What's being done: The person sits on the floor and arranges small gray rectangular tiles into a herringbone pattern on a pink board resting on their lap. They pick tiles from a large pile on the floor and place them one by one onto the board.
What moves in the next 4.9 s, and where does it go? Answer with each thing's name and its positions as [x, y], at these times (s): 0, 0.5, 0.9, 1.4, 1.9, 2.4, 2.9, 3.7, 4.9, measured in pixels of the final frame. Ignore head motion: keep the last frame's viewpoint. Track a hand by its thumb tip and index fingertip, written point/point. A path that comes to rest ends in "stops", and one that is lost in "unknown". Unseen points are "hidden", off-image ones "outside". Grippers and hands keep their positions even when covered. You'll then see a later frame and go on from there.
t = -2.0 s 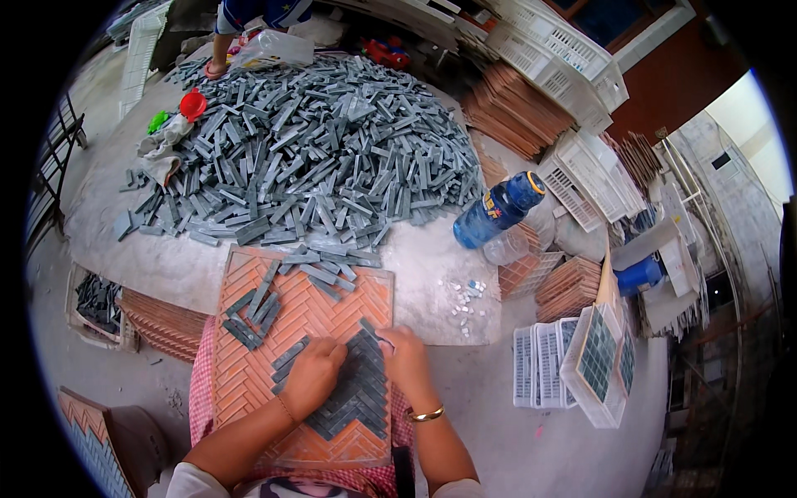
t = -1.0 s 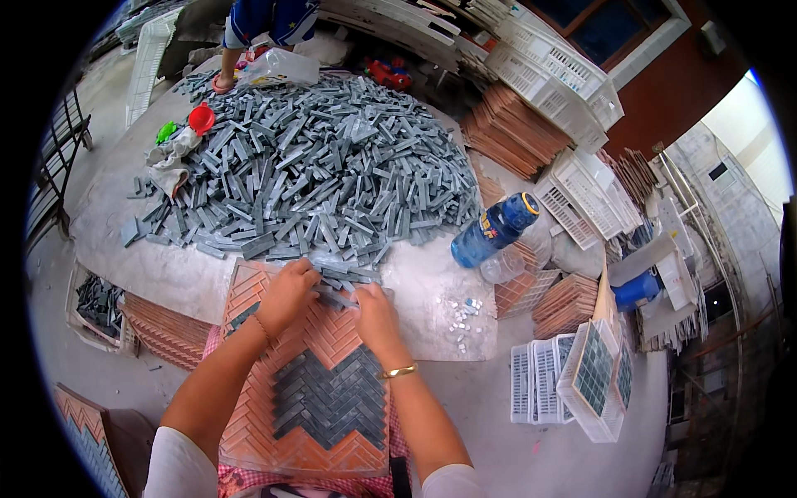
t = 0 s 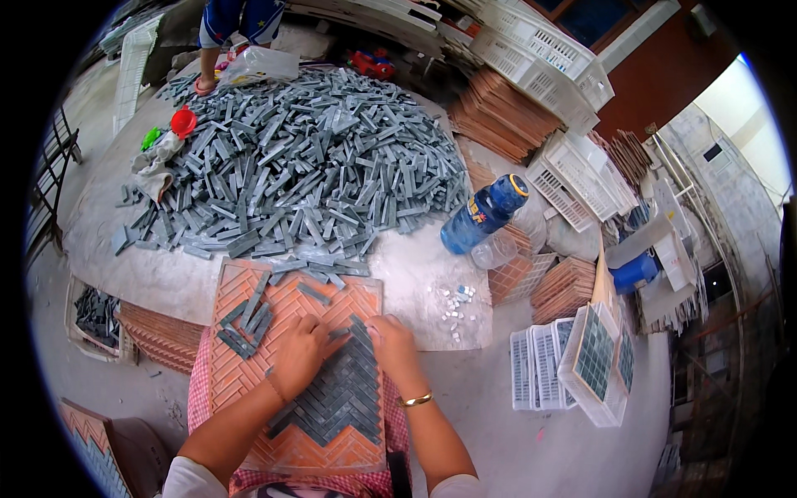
gray rectangular tile: [339, 334] [343, 343] [304, 357] [239, 355] [309, 348] [339, 336] hidden hidden hidden
gray rectangular tile: [314, 294] [314, 294] [314, 294] [292, 297] [375, 327] [370, 314] [350, 316] [334, 320] hidden
gray rectangular tile: hidden hidden hidden hidden [327, 283] [327, 283] [327, 283] [327, 283] [322, 299]
left hand: [340, 341]/[328, 335] [333, 358]/[332, 341] [298, 374]/[295, 349] [230, 370]/[226, 353] [300, 365]/[300, 350] [327, 361]/[331, 346] [305, 358]/[308, 347] [195, 355]/[194, 348] [229, 383]/[230, 376]
right hand: [370, 331]/[369, 323] [356, 343]/[356, 331] [323, 345]/[321, 339] [273, 306]/[272, 292] [365, 338]/[369, 330] [376, 324]/[378, 312] [352, 312]/[357, 302] [346, 318]/[346, 312] [307, 329]/[302, 325]

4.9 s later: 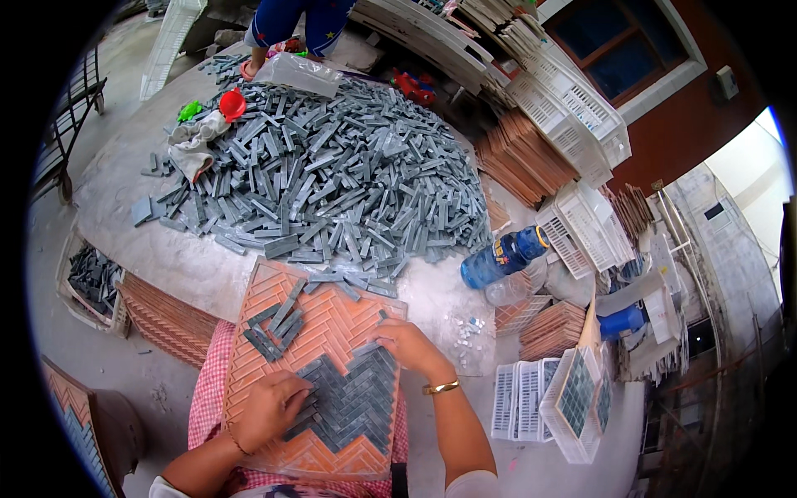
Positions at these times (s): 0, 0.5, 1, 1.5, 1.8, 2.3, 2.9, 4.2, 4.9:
gray rectangular tile: [382, 316] [395, 315] [407, 321] [405, 323] [401, 321] [400, 318] [407, 312] hidden hidden
gray rectangular tile: [365, 349] [379, 347] [398, 341] [400, 345] [394, 346] [387, 348] hidden hidden hidden
gray rectangular tile: hidden hidden hidden hidden hidden hidden hidden [352, 319] [352, 350]
left hand: [302, 392]/[307, 385] [368, 358]/[369, 349] [382, 357]/[384, 350] [386, 355]/[385, 347] [379, 357]/[377, 349] [361, 363]/[365, 355] [364, 353]/[370, 341] [340, 332]/[337, 320] [339, 360]/[337, 348]
right hand: [378, 343]/[372, 339] [389, 348]/[381, 336] [422, 339]/[421, 329] [417, 333]/[423, 326] [414, 333]/[421, 326] [417, 322]/[415, 314] [404, 311]/[402, 306] [391, 317]/[384, 316] [371, 335]/[382, 320]

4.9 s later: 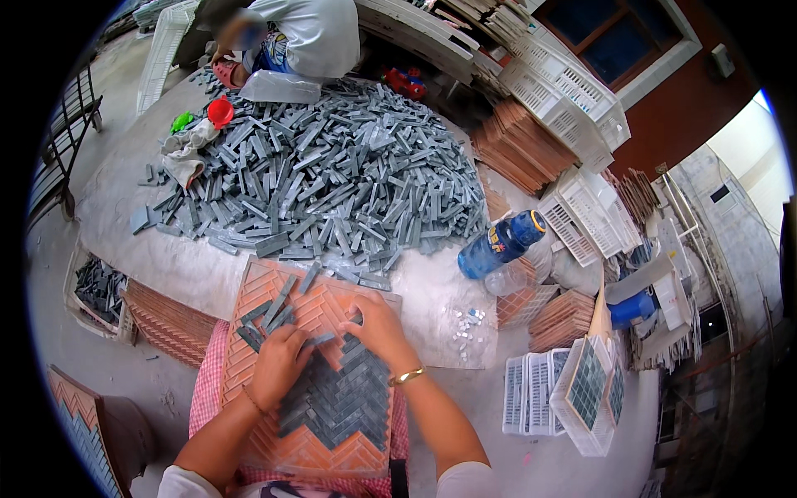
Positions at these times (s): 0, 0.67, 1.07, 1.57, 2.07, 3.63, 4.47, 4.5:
gray rectangular tile: [321, 340] [333, 350] [317, 353] stops
left hand: [310, 350]/[308, 338] [308, 347]/[314, 336] [271, 349]/[271, 342] [264, 357]/[266, 351] [281, 374]/[283, 370] [315, 388]/[319, 376] [248, 341]/[243, 330] [247, 340]/[242, 329]
right hand: [346, 327]/[356, 311] [327, 359]/[328, 346] [303, 355]/[308, 345] [304, 350]/[297, 330] [304, 345]/[301, 334] [345, 358]/[343, 353] [288, 286]/[300, 275] [288, 289]/[299, 276]

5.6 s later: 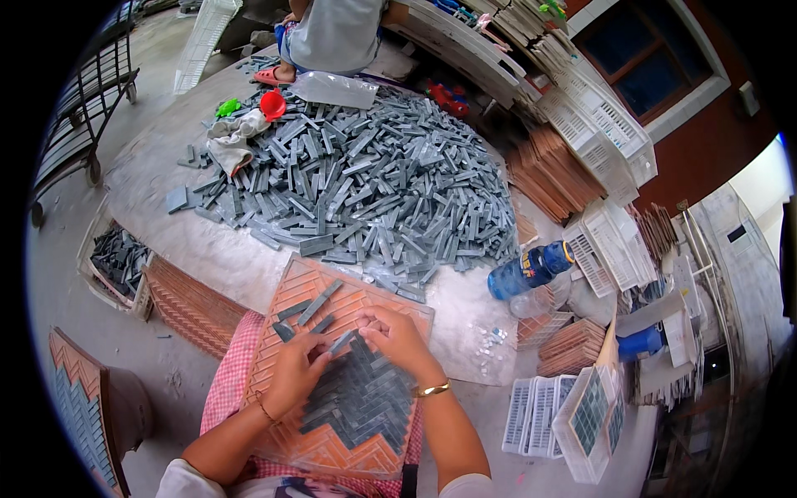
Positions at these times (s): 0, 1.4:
gray rectangular tile: [342, 341] [304, 347]
left hand: [328, 357]/[329, 345] [311, 344]/[314, 338]
right hand: [361, 335]/[358, 316] [356, 319]/[359, 307]

